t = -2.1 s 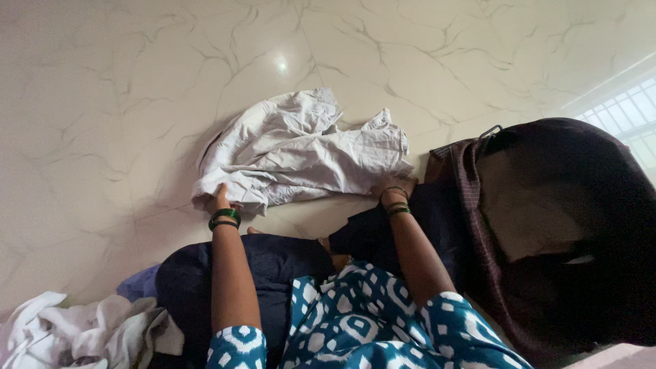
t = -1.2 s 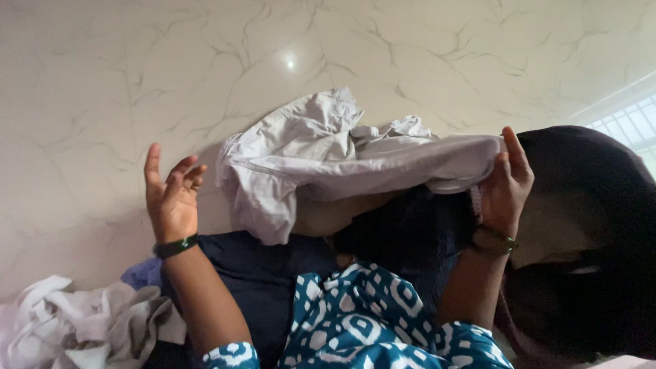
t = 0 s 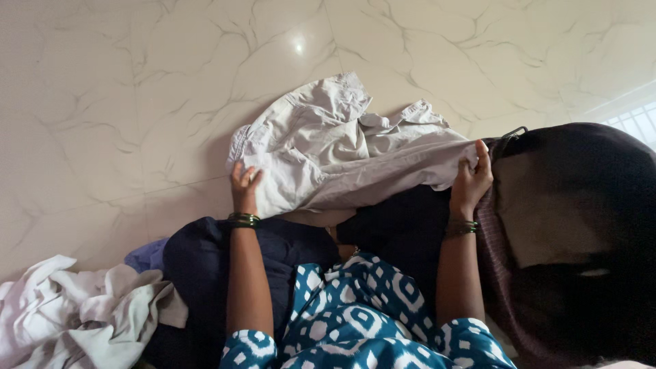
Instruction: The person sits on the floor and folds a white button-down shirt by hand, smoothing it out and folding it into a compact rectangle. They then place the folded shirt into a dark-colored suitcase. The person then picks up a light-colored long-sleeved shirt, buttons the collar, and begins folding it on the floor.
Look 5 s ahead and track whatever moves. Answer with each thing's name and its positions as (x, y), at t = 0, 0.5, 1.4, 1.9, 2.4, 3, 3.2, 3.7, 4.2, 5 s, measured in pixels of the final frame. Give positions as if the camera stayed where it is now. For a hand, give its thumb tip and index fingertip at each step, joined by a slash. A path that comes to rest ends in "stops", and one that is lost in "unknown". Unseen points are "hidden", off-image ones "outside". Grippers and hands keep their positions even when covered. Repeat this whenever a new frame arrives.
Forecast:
white short-sleeved button-down shirt: (333, 154) (333, 151) (322, 59) (310, 149) outside (301, 104) (300, 102) (294, 104) (285, 106) (290, 132)
left hand: (261, 173)/(240, 160) (302, 200)/(295, 189) (219, 89)/(215, 81) (239, 193)/(232, 180) outside (225, 219)/(227, 198) (227, 222)/(226, 200) (244, 207)/(244, 181) (282, 196)/(282, 181) (341, 217)/(329, 181)
right hand: (464, 159)/(479, 140) (439, 159)/(444, 144) (441, 85)/(444, 71) (423, 163)/(429, 156) outside (410, 162)/(405, 155) (399, 160)/(408, 159) (400, 140)/(394, 132) (404, 141)/(408, 141) (400, 123)/(416, 109)

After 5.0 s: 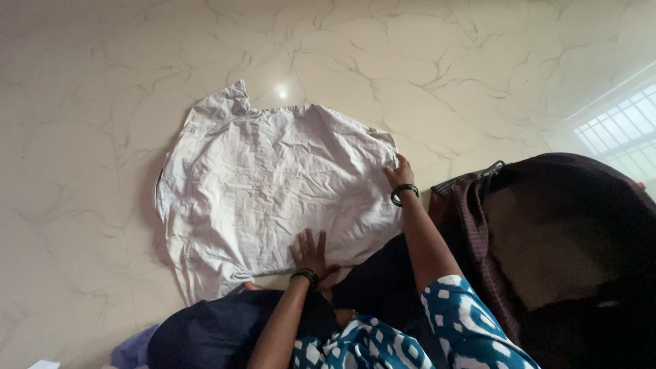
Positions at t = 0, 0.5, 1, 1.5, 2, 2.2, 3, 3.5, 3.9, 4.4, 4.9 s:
white short-sleeved button-down shirt: (277, 190) (279, 191) (282, 191) (283, 192) (282, 189) (281, 190) (277, 183) (292, 170) (291, 167) (296, 159) (293, 167)
left hand: (337, 268)/(321, 232) (340, 275)/(321, 232) (341, 278)/(323, 234) (342, 277)/(322, 234) (338, 276)/(321, 235) (339, 276)/(319, 232) (312, 249)/(299, 218) (227, 260)/(194, 261) (235, 264)/(216, 264) (192, 228)/(205, 230) (175, 250)/(177, 259)
right hand: (382, 167)/(396, 151) (369, 150)/(378, 142) (338, 161)/(342, 161) (345, 143)/(341, 136) (385, 70)/(396, 68) (401, 87)/(417, 77) (383, 183)/(388, 184) (403, 191)/(408, 192) (407, 185)/(410, 182) (409, 190)/(420, 192) (414, 201)/(414, 196)

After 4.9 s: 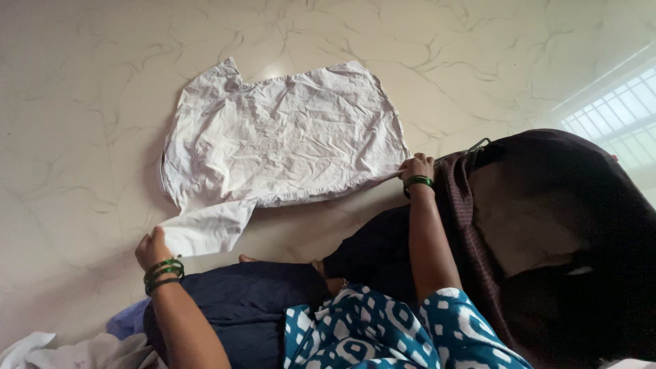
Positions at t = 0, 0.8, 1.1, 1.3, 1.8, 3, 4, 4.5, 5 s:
white short-sleeved button-down shirt: (282, 141) (285, 149) (286, 146) (291, 145) (289, 150) (288, 137) (293, 144) (287, 156) (293, 157)
left hand: (162, 225)/(164, 234) (161, 175)/(162, 169) (162, 157)/(160, 150) (176, 169)/(169, 160) (163, 175)/(157, 162) (199, 175)/(212, 170) (217, 193)/(208, 195) (200, 221)/(188, 224) (256, 184)/(234, 170)
right hand: (402, 176)/(401, 172) (394, 150)/(400, 151) (394, 145)/(398, 142) (391, 149)/(395, 140) (401, 140)/(406, 144) (300, 185)/(299, 180) (331, 201)/(332, 176) (323, 216)/(324, 188) (283, 211)/(283, 188)

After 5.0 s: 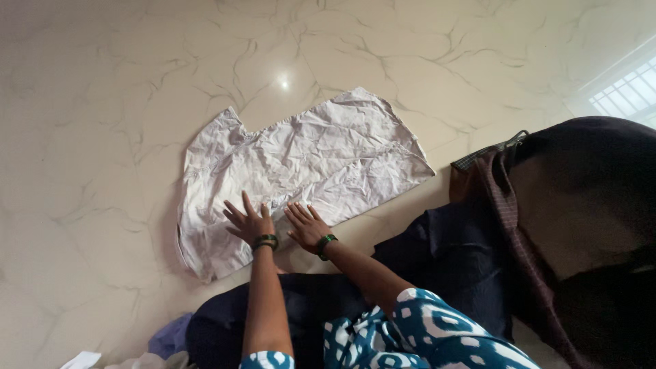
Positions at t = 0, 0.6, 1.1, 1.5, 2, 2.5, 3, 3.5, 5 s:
white short-sleeved button-down shirt: (297, 176) (290, 182) (296, 190) (296, 200) (299, 208) (302, 217) (305, 220) (306, 223) (294, 215)
left hand: (262, 206)/(239, 194) (273, 218)/(250, 205) (276, 233)/(254, 214) (276, 237)/(260, 217) (231, 229)/(217, 210) (234, 233)/(221, 227) (228, 218)/(212, 202) (226, 232)/(215, 227) (206, 223)/(188, 210)
right hand: (290, 232)/(289, 208) (341, 173)/(351, 153) (368, 175)/(382, 153) (378, 186)/(389, 172) (366, 186)/(366, 172) (365, 187)/(365, 164) (370, 166)/(362, 155) (378, 167)/(375, 161) (406, 159)/(412, 155)

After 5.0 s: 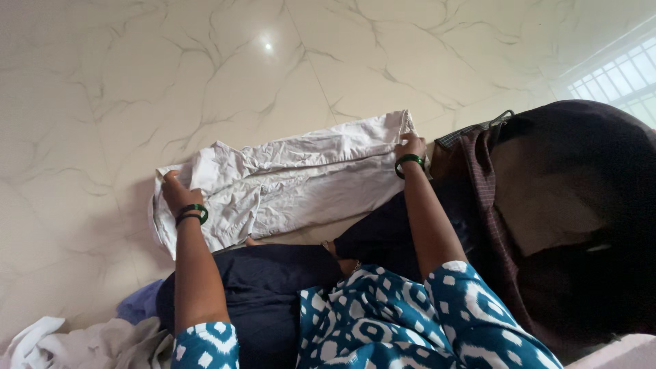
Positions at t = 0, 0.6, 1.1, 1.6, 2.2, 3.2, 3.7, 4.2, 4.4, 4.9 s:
white short-sleeved button-down shirt: (289, 184) (286, 180) (282, 159) (283, 161) (285, 166) (290, 167) (288, 168) (286, 171) (288, 172) (295, 163)
left hand: (197, 189)/(178, 174) (219, 225)/(187, 193) (202, 207)/(180, 196) (204, 207)/(195, 210) (200, 210)/(188, 202) (211, 187)/(205, 181) (178, 167)/(173, 159) (210, 190)/(194, 182) (216, 195)/(212, 189) (213, 201)/(215, 189)
right hand: (406, 132)/(412, 129) (397, 142)/(412, 134) (402, 140)/(414, 127) (398, 141)/(406, 134) (401, 156)/(410, 152) (384, 138)/(383, 123) (390, 125)/(388, 117) (382, 141)/(385, 135) (380, 152)/(386, 143) (365, 173)/(366, 165)

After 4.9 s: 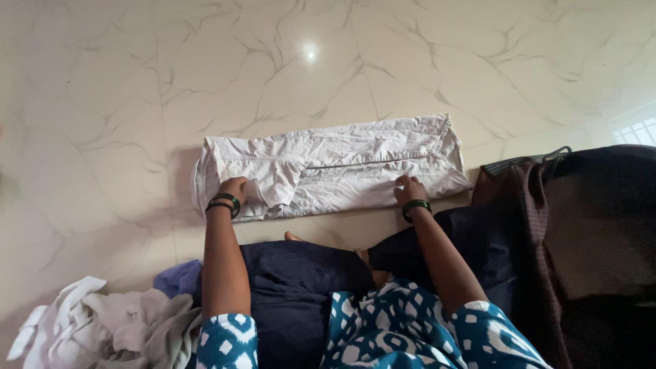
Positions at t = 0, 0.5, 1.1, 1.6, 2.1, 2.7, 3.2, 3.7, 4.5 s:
white short-sleeved button-down shirt: (328, 169) (328, 172) (330, 173) (321, 174) (318, 172) (317, 172) (313, 171) (320, 173) (297, 175)
left hand: (244, 197)/(248, 186) (219, 166)/(216, 163) (226, 166)/(214, 156) (292, 183)/(277, 152) (310, 196)/(288, 162) (311, 197)/(288, 162) (311, 196)/(288, 160) (339, 206)/(332, 176) (366, 243)/(355, 200)
right hand: (396, 188)/(398, 180) (396, 189)/(398, 184) (397, 191)/(399, 185) (361, 187)/(368, 167) (318, 184)/(322, 160) (403, 143)/(417, 128) (435, 142)/(459, 135) (433, 148)/(442, 151) (384, 160)/(388, 145)

